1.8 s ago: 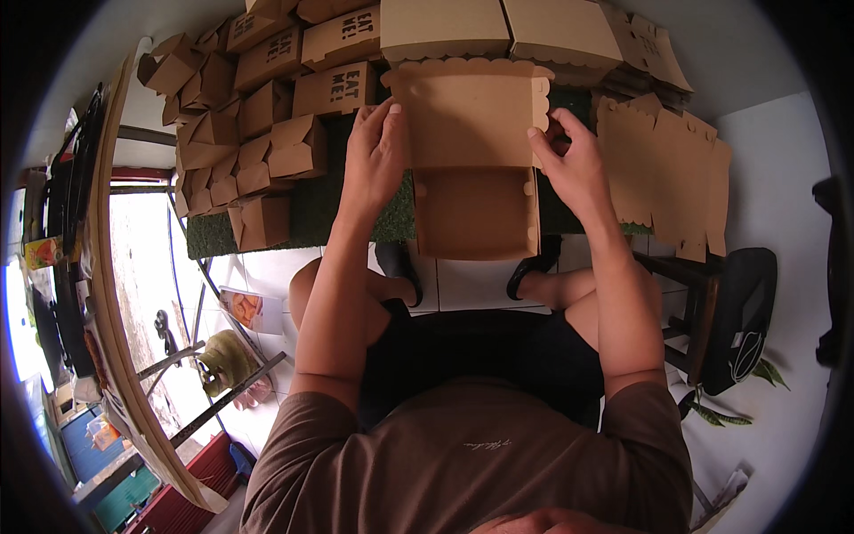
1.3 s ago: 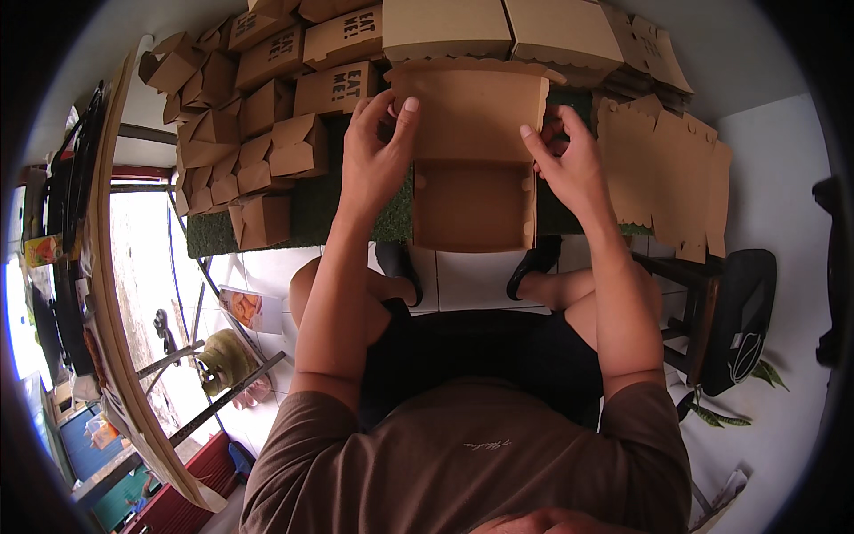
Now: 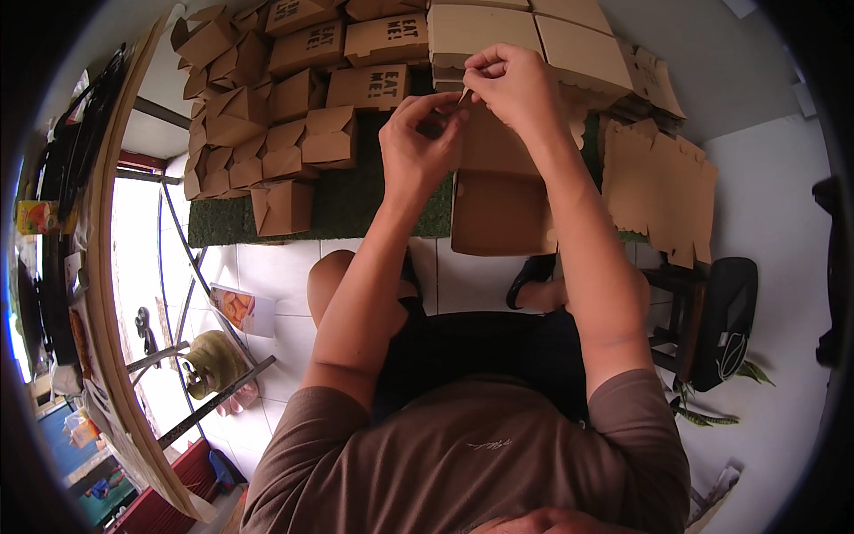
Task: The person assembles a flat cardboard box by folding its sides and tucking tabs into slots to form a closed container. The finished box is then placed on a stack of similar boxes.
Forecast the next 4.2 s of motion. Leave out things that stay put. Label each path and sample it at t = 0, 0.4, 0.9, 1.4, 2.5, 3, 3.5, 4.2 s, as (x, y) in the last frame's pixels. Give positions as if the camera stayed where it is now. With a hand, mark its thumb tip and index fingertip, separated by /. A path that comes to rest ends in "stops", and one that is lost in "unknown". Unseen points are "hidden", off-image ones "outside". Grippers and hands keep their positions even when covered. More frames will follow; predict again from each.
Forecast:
brown cardboard box with scalloped lid: (507, 171) (511, 175) (510, 176) (510, 175) (515, 188) stops
left hand: (462, 115)/(457, 99) (461, 117)/(456, 101) (460, 117)/(455, 103) (459, 110)/(450, 102) (475, 108)/(467, 117) (476, 111)/(476, 117) (475, 112)/(475, 118) (474, 118)/(469, 117)
right hand: (466, 73)/(471, 68) (473, 78)/(473, 71) (480, 83)/(480, 74) (480, 85)/(482, 73) (491, 113)/(506, 90) stops

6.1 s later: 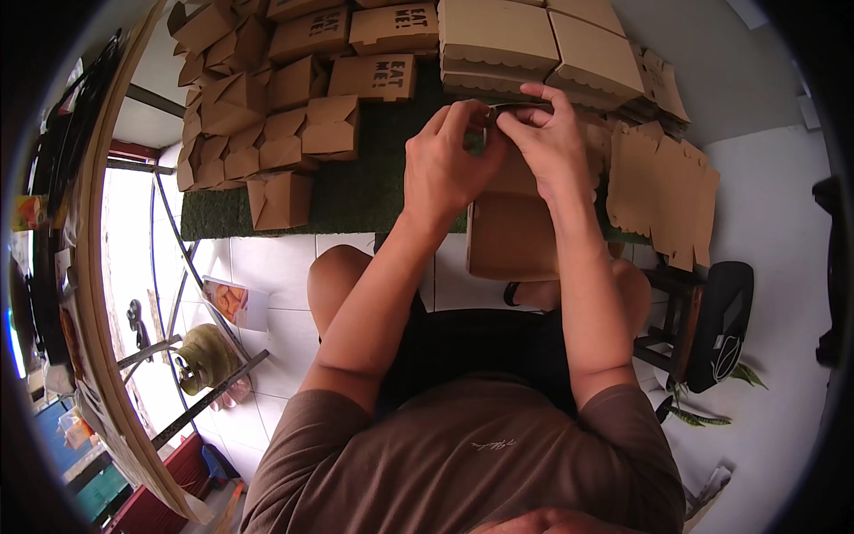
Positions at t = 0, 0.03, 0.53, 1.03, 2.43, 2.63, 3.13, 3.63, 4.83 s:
brown cardboard box with scalloped lid: (523, 195) (523, 195) (524, 203) (526, 201) (528, 195) (527, 195) (539, 192) (537, 194) (522, 214)
left hand: (495, 129)/(484, 111) (494, 130)/(484, 112) (486, 133)/(482, 118) (480, 132)/(478, 121) (486, 130)/(478, 116) (481, 131)/(479, 119) (487, 129)/(483, 121) (481, 133)/(477, 134) (475, 138)/(466, 142)
right hand: (497, 118)/(522, 91) (497, 119)/(522, 92) (492, 126)/(521, 98) (488, 126)/(510, 97) (501, 109)/(489, 96) (505, 112)/(490, 99) (511, 114)/(494, 102) (510, 119)/(488, 108) (494, 132)/(472, 118)

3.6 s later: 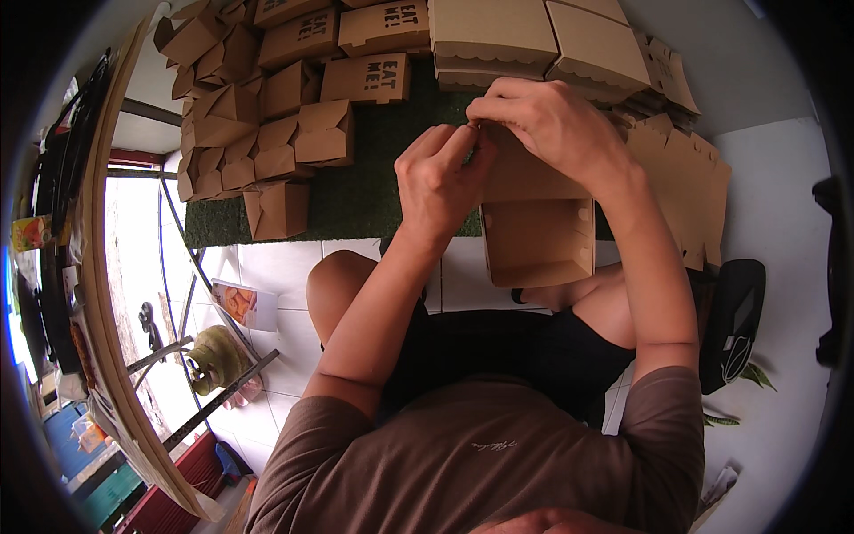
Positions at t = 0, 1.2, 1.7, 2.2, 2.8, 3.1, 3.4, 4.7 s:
brown cardboard box with scalloped lid: (536, 198) (521, 219) (502, 196) (479, 162) stops
left hand: (476, 134)/(471, 136) (470, 139)/(461, 145) (440, 121)/(431, 131) (411, 92)/(402, 89) (547, 114)/(526, 124) (549, 108)/(529, 115) (547, 108)/(529, 100) (515, 106)/(509, 94)
right hand: (506, 118)/(482, 108) (490, 133)/(466, 119) (547, 94)/(547, 66) (550, 113)/(554, 94) (544, 130)/(556, 105) (537, 132)/(554, 108) (535, 132)/(557, 109) (538, 122)/(540, 105)

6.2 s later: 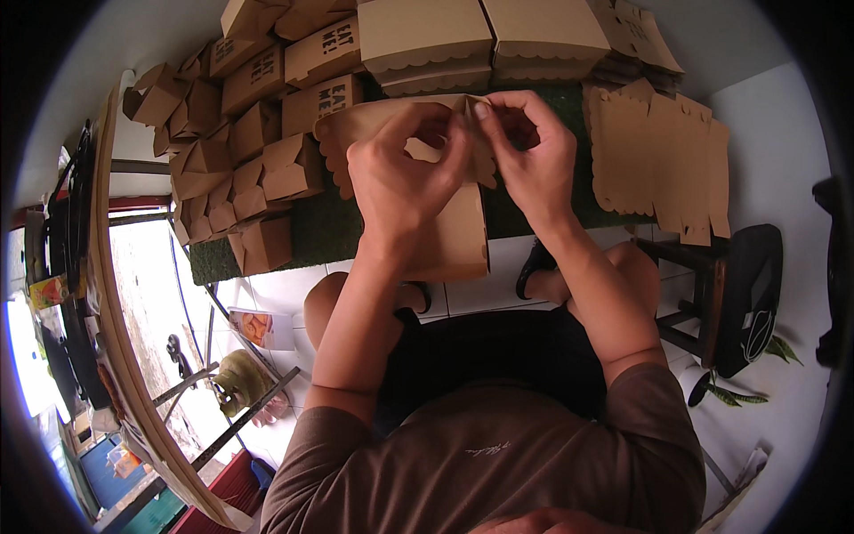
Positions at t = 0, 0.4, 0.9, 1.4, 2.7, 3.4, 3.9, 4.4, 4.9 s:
left hand: (457, 121)/(449, 112) (455, 119)/(450, 112) (466, 112)/(456, 113) (461, 118)/(455, 119) (469, 130)/(460, 122) (464, 134)/(456, 128) stops
right hand: (477, 111)/(483, 107) (480, 111)/(483, 107) (481, 119)/(480, 114) (486, 113)/(475, 117) (484, 124)/(485, 120) (476, 129)/(479, 122) stops

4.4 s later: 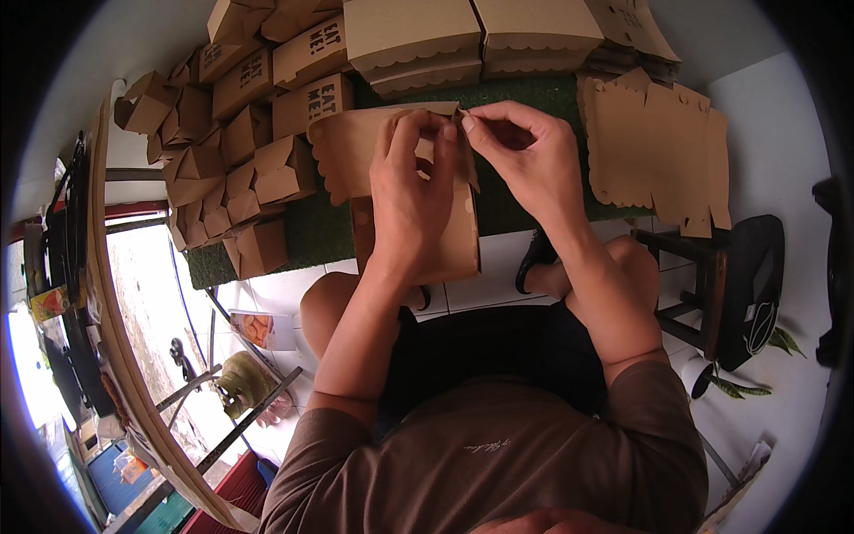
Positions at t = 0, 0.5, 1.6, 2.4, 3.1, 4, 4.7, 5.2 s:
left hand: (447, 128)/(440, 123) (454, 128)/(443, 125) (444, 123)/(441, 123) (442, 126)/(429, 125) (440, 126)/(426, 125) (447, 130)/(434, 131) (455, 134)/(433, 137) (454, 140)/(444, 152)
right hand: (465, 123)/(468, 117) (466, 121)/(473, 117) (462, 121)/(464, 114) (458, 127)/(459, 114) (453, 129)/(453, 113) (461, 129)/(466, 104) (500, 129)/(469, 108) (467, 128)/(445, 105)

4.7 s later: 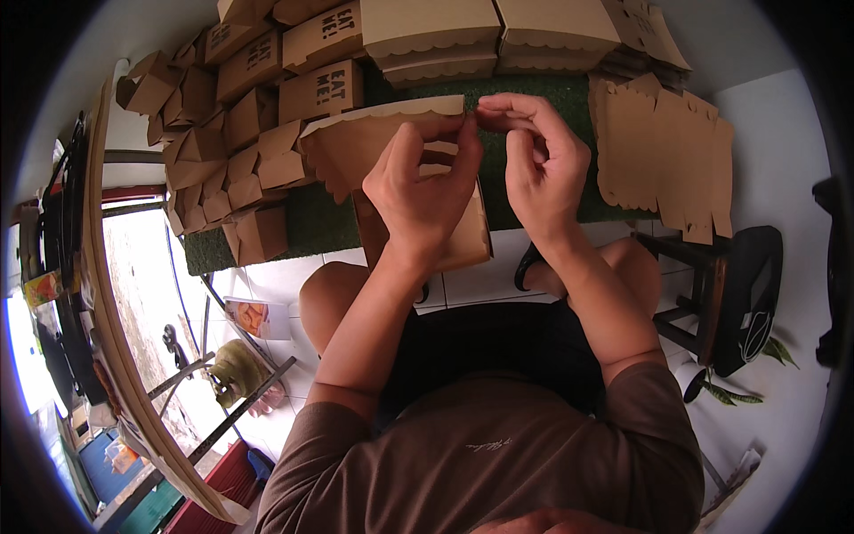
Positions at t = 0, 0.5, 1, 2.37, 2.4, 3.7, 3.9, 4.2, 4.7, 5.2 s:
brown cardboard box with scalloped lid: (418, 180) (415, 182) (429, 163) (459, 156) (459, 156) (462, 182) (459, 183) (452, 155) (458, 159) (460, 149)
left hand: (470, 126)/(449, 128) (469, 132)/(460, 143) (427, 132)/(393, 121) (366, 127)/(362, 95) (367, 128)/(364, 96) (401, 217)/(398, 189) (382, 192)/(380, 155) (362, 124)/(361, 85) (372, 141)/(375, 102) (383, 138)/(385, 94)
right hand: (516, 125)/(486, 101) (484, 121)/(464, 96) (490, 106)/(480, 83) (534, 106)/(520, 62) (533, 108)/(520, 63) (530, 209)/(515, 173) (530, 177)/(523, 139) (519, 110)/(520, 75) (530, 118)/(529, 77) (514, 141)/(539, 104)

